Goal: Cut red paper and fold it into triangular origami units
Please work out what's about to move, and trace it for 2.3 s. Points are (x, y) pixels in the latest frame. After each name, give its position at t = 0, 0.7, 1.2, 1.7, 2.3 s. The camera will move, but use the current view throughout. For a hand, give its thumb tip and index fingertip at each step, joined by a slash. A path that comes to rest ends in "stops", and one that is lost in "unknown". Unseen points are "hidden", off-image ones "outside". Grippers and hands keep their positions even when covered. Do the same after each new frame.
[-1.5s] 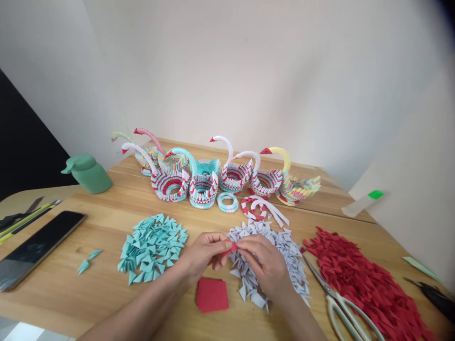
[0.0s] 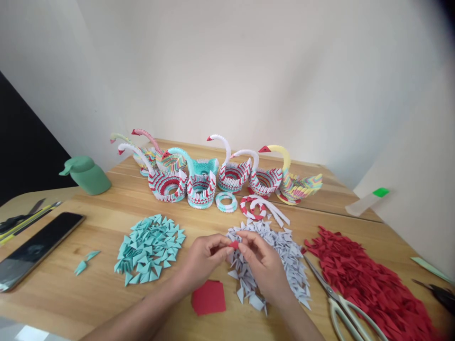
left hand: (234, 248)/(234, 254) (239, 254)/(239, 259) (236, 252)/(232, 265) (236, 257)/(235, 263) (236, 253)/(233, 259)
right hand: (240, 243)/(236, 235) (240, 241)/(240, 255) (238, 245)/(240, 259) (241, 240)/(248, 262) (240, 245)/(244, 265)

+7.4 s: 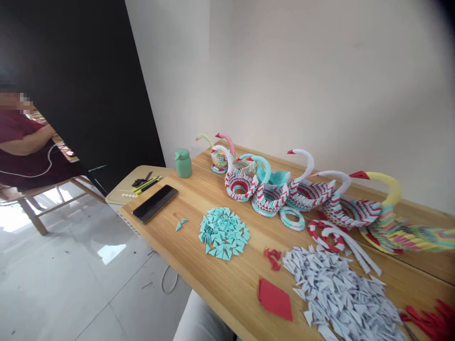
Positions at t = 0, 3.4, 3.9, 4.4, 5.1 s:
small folded red paper piece: hidden hidden outside outside (338, 313)

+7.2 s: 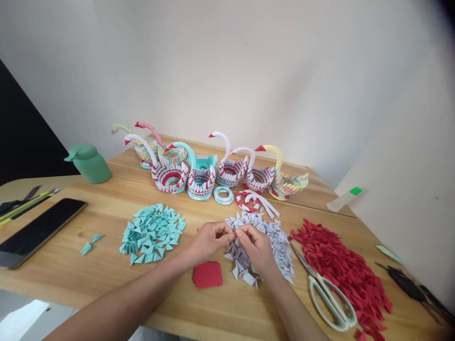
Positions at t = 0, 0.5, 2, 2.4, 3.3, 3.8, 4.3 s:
left hand: (235, 235)/(230, 242) (235, 239)/(229, 245) (234, 227)/(228, 223) (233, 233)/(235, 230) (233, 232)/(235, 237) (231, 239)/(243, 228) (227, 231)/(233, 220)
right hand: (239, 230)/(238, 240) (236, 232)/(240, 243) (237, 231)/(234, 230) (237, 231)/(233, 229) (236, 234)/(233, 229) (238, 234)/(235, 234) (238, 232)/(234, 225)

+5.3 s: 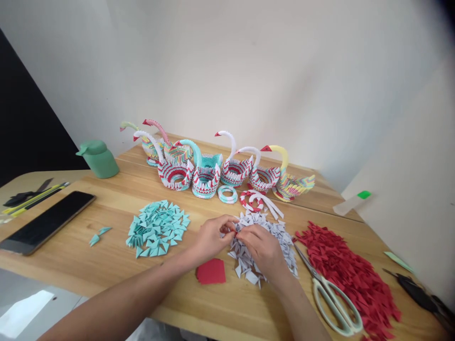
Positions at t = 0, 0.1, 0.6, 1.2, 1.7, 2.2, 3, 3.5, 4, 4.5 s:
left hand: (232, 233)/(239, 222) (232, 234)/(240, 222) (233, 232)/(239, 220) (233, 232)/(240, 221) (234, 234)/(242, 222) (239, 234)/(243, 233) (237, 229)/(239, 234) stops
right hand: (241, 236)/(234, 239) (242, 236)/(235, 240) (240, 231)/(239, 233) (240, 229)/(239, 227) (240, 229)/(239, 228) (245, 227)/(246, 226) (241, 232)/(235, 225) (239, 232)/(237, 219) (240, 232)/(235, 222) (241, 230)/(234, 221)

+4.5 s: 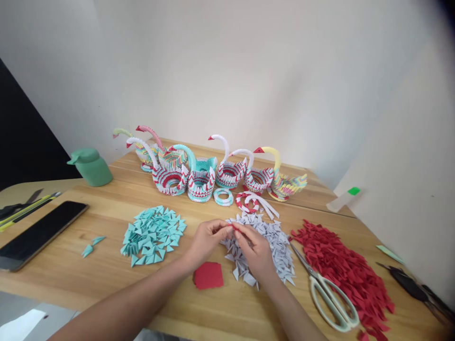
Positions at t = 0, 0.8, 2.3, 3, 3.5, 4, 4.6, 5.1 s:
left hand: (234, 229)/(234, 233) (230, 232)/(234, 238) (232, 229)/(231, 235) (231, 234)/(230, 239) (233, 229)/(227, 235) (233, 231)/(235, 228) (232, 233)/(234, 221) (225, 236)/(235, 220)
right hand: (236, 232)/(230, 223) (236, 235)/(230, 223) (237, 231)/(236, 233) (235, 232)/(232, 234) (237, 234)/(231, 227) (238, 233)/(232, 231) (237, 233)/(232, 227) (235, 235)/(231, 228)

